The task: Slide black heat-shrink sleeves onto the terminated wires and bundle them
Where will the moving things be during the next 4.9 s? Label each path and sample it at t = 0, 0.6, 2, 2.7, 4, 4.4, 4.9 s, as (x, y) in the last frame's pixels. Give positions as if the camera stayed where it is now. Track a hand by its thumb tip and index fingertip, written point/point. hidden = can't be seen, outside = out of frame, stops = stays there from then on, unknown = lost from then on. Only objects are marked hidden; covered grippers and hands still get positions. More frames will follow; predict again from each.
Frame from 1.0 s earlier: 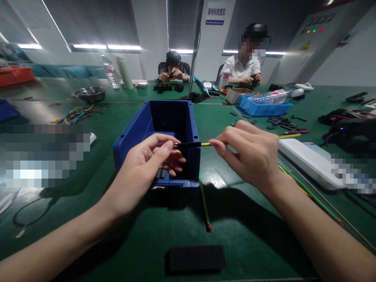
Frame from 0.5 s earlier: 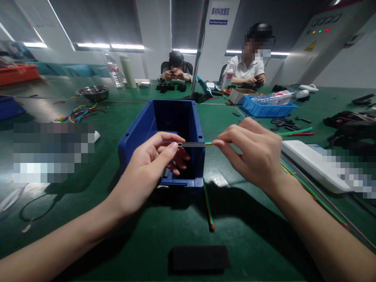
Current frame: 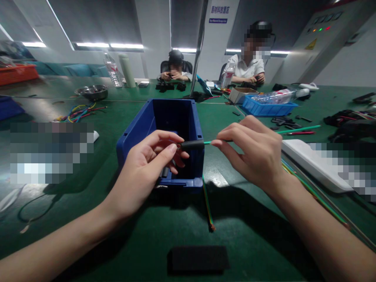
long green-yellow wire: hidden hidden hidden hidden (265, 122) (259, 124) (281, 159)
left hand: (182, 145)/(183, 143) (179, 143)/(181, 141) (180, 142)/(182, 141) (182, 141)/(183, 151) (187, 147)/(187, 160) (188, 151)/(187, 163) (191, 151)/(189, 165)
right hand: (211, 144)/(218, 145) (214, 144)/(205, 137) (218, 144)/(199, 140) (217, 148)/(197, 142) (263, 125)/(254, 118) (258, 137)/(254, 137) (217, 139)/(235, 128)

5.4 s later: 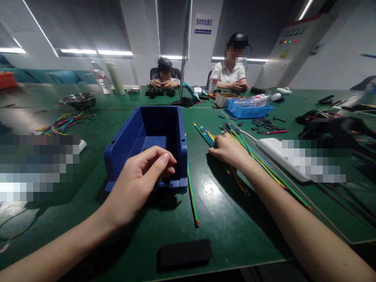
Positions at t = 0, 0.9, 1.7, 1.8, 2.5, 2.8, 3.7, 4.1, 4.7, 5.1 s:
small bunch of coloured wires: (208, 139) (198, 176) (197, 175) (197, 175) (196, 176) (195, 174) (195, 173) (193, 171) (193, 165) (193, 165)
left hand: (174, 156)/(175, 166) (190, 185)/(175, 189) (189, 189)/(175, 192) (189, 189)/(175, 192) (189, 189)/(175, 193) (188, 189)/(173, 193) (190, 189)/(174, 192) (191, 189)/(174, 191) (191, 188)/(175, 192) (191, 190)/(169, 191)
right hand: (211, 149)/(215, 147) (195, 150)/(193, 148) (192, 157)/(188, 149) (190, 158)/(188, 149) (198, 151)/(190, 146) (204, 143)/(196, 140) (196, 153)/(191, 142) (189, 152)/(188, 142) (201, 149)/(204, 151) (204, 151)/(207, 151)

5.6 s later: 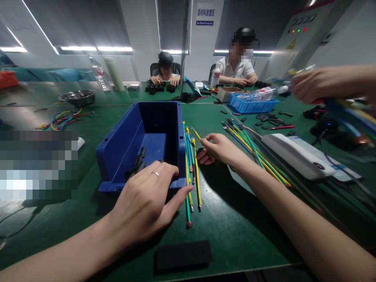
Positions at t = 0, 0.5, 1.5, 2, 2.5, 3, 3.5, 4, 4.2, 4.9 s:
short green-yellow wire: (201, 141) (200, 178) stops
large bunch of coloured wires: hidden (242, 149) (216, 131) (214, 139) (212, 140) (213, 145) (215, 149) (217, 148) (214, 149) (214, 151)
left hand: (186, 187)/(179, 179) (177, 180)/(181, 179) stops
right hand: (198, 141)/(202, 148) (199, 149)/(203, 153) (215, 144)/(218, 140) (204, 149)/(207, 143) (205, 147)/(220, 137) (218, 142)/(218, 144) unknown

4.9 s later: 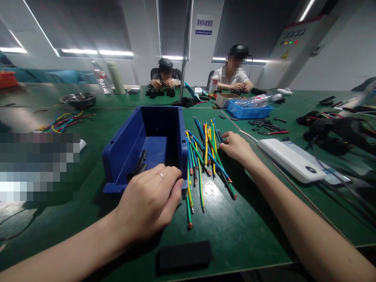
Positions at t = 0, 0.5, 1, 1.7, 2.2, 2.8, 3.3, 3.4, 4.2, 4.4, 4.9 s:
large bunch of coloured wires: (213, 154) (213, 154) (217, 156) (220, 162) (220, 166) (217, 159) (214, 155) (215, 155) (212, 155) (209, 154) (203, 174)
short blue sleeved wire: (219, 135) (228, 134) (233, 141) stops
left hand: (180, 182)/(181, 181) (181, 182)/(181, 181) (180, 182)/(182, 182) (181, 182)/(181, 182) (179, 181)/(181, 177) (298, 269)/(262, 201) (282, 239)/(253, 194) (274, 227)/(254, 196) (254, 214)/(249, 197) (250, 226)/(243, 184) (198, 188)/(171, 188)
right hand: (221, 144)/(222, 139) (225, 137)/(230, 140) (206, 148)/(205, 132) (213, 161)/(208, 142) (218, 133)/(213, 131) (216, 108)/(206, 114) (195, 111)/(191, 121) (195, 113)/(191, 123) (202, 115)/(198, 119) (215, 116)/(214, 115) (205, 131)/(195, 129)

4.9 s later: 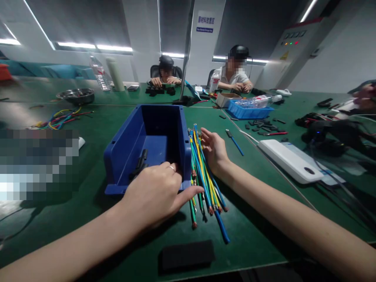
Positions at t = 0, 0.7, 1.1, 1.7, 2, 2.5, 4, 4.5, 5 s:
short red wire with ring terminal: (207, 137) (207, 137) (207, 137) (207, 137) (197, 136) (240, 136) (210, 147) (204, 166) (199, 170)
left hand: (200, 188)/(173, 188) (193, 190)/(177, 185) (194, 191)/(176, 188) (192, 186)/(176, 190) (192, 187)/(176, 192) (181, 185)/(183, 182) (181, 185)/(182, 176) (182, 185)/(186, 180) (179, 182)/(184, 179)
right hand: (206, 131)/(196, 129) (206, 143)/(198, 138) (205, 156)/(195, 147) (196, 154)/(190, 141) (204, 140)/(197, 137) (258, 116)/(247, 125) (206, 147)/(205, 143) (208, 169)/(203, 168) (206, 172)/(202, 174)

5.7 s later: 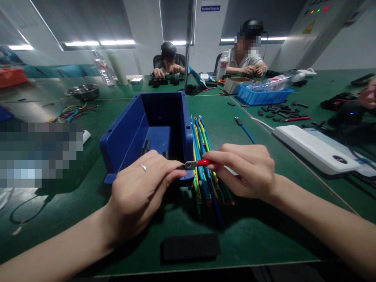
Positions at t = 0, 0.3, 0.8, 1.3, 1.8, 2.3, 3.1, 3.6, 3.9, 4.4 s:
short red wire with ring terminal: (203, 163) (200, 170) (195, 172) (196, 173) (205, 181) (211, 170) (209, 175) (206, 174) (205, 174) (230, 130)
black heat-shrink sleeve: (182, 167) (183, 172) (186, 174) (187, 175) (191, 174) (195, 173) (198, 178) (200, 179) (196, 177) (230, 111)
left hand: (178, 175)/(184, 173) (183, 179)/(186, 176) (186, 181)/(189, 170) (185, 182)/(190, 167) (187, 189)/(197, 173) (191, 186)/(191, 172) (197, 189)/(196, 177) (196, 188)/(198, 180) (190, 186)/(184, 168) (229, 218)/(232, 219)
right hand: (210, 163)/(203, 164) (210, 171)/(203, 167) (203, 174)/(200, 166) (203, 176)/(201, 169) (205, 183)/(199, 178) (217, 156)/(212, 155) (211, 159)/(207, 163) (206, 169)/(200, 167) (206, 179)/(205, 171) (224, 112)/(224, 124)

